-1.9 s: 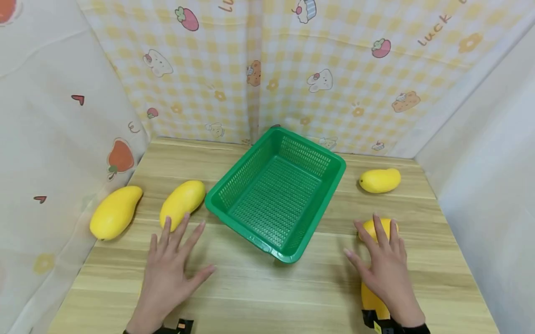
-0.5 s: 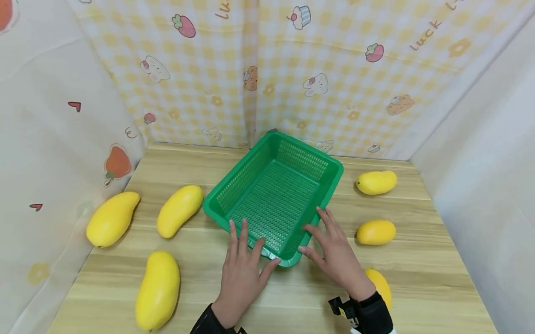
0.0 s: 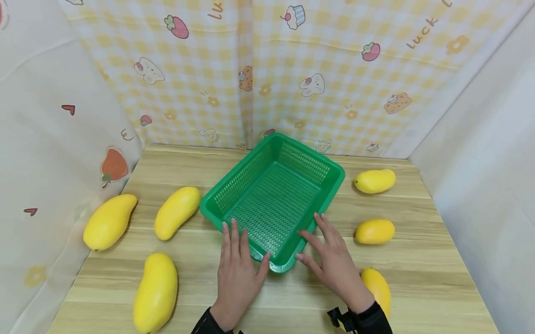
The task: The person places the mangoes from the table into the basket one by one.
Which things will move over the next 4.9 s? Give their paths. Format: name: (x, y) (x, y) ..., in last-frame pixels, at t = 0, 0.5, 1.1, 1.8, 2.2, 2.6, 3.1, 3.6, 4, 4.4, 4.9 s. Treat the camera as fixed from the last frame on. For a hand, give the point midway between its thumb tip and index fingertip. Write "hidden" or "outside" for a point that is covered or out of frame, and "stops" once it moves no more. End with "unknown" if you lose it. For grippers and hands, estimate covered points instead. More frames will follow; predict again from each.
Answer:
green plastic basket: (273, 201) (276, 206) (277, 211) (285, 216) (285, 218) (284, 218) (283, 216) (284, 215) (285, 218) (289, 220) (288, 224)
left hand: (254, 244) (244, 243) (236, 239) (229, 233) (228, 232) (216, 238) (221, 245) (218, 241) (216, 239) (215, 237) (213, 233)
right hand: (296, 246) (294, 254) (294, 258) (282, 274) (291, 270) (341, 207) (348, 206) (351, 212) (352, 219) (354, 228) (357, 244)

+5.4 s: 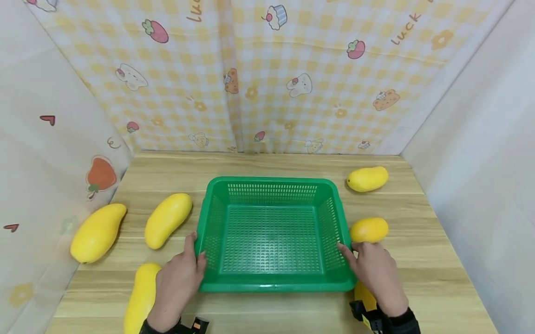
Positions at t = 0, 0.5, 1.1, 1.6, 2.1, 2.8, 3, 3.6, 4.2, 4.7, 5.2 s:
green plastic basket: (273, 235) (269, 243) (266, 248) stops
large yellow mango: (143, 300) (143, 300) (143, 300) (143, 300) (143, 300) (148, 299) (149, 298) (149, 287) (139, 254) (145, 229) (179, 210)
left hand: (195, 244) (188, 251) (186, 259) (181, 263) (150, 286) (152, 293) (152, 293) (148, 288) (138, 257) (147, 232) (179, 216)

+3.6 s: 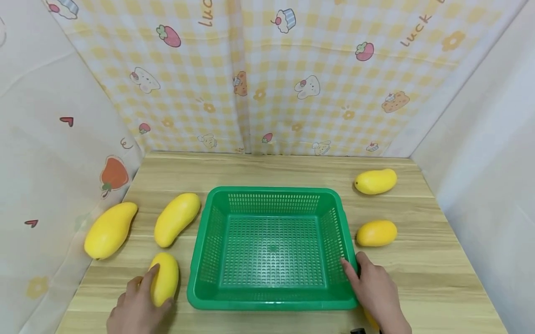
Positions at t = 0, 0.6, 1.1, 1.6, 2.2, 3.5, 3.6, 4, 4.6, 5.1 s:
large yellow mango: (160, 284) (151, 252) (157, 228) (189, 210) (225, 205) (265, 217) (266, 218) (262, 218) (254, 222) (250, 222)
left hand: (159, 284) (150, 254) (159, 230) (189, 216) (222, 207) (265, 218) (266, 219) (265, 217) (258, 222) (254, 224)

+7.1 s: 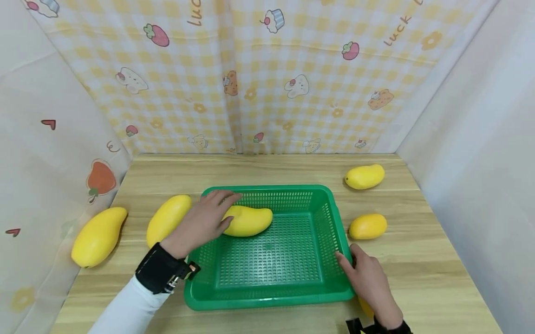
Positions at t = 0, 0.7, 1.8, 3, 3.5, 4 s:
large yellow mango: (168, 220) (168, 220) (170, 220) (172, 204) (186, 193) (214, 194)
left hand: (233, 208) (174, 201) (168, 213) (170, 198) (184, 189) (212, 191)

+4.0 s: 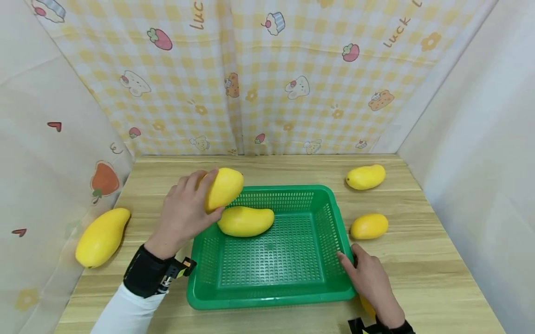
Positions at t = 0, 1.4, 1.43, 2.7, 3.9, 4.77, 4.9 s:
large yellow mango: (217, 194) (283, 206) (285, 206) (297, 221) (295, 225) stops
left hand: (215, 191) (285, 204) (286, 205) (301, 219) (301, 224) stops

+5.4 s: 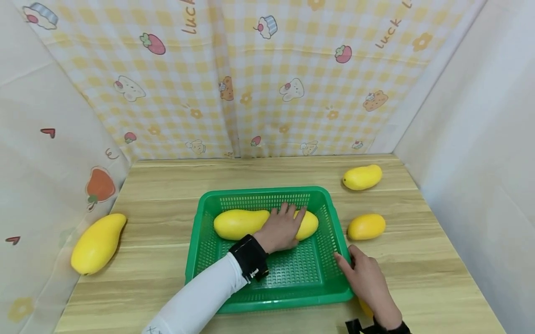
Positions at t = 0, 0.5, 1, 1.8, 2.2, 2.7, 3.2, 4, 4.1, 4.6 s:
left hand: (299, 225) (292, 213) (253, 207) (167, 205) (130, 215) (96, 230) (91, 241) (93, 248) stops

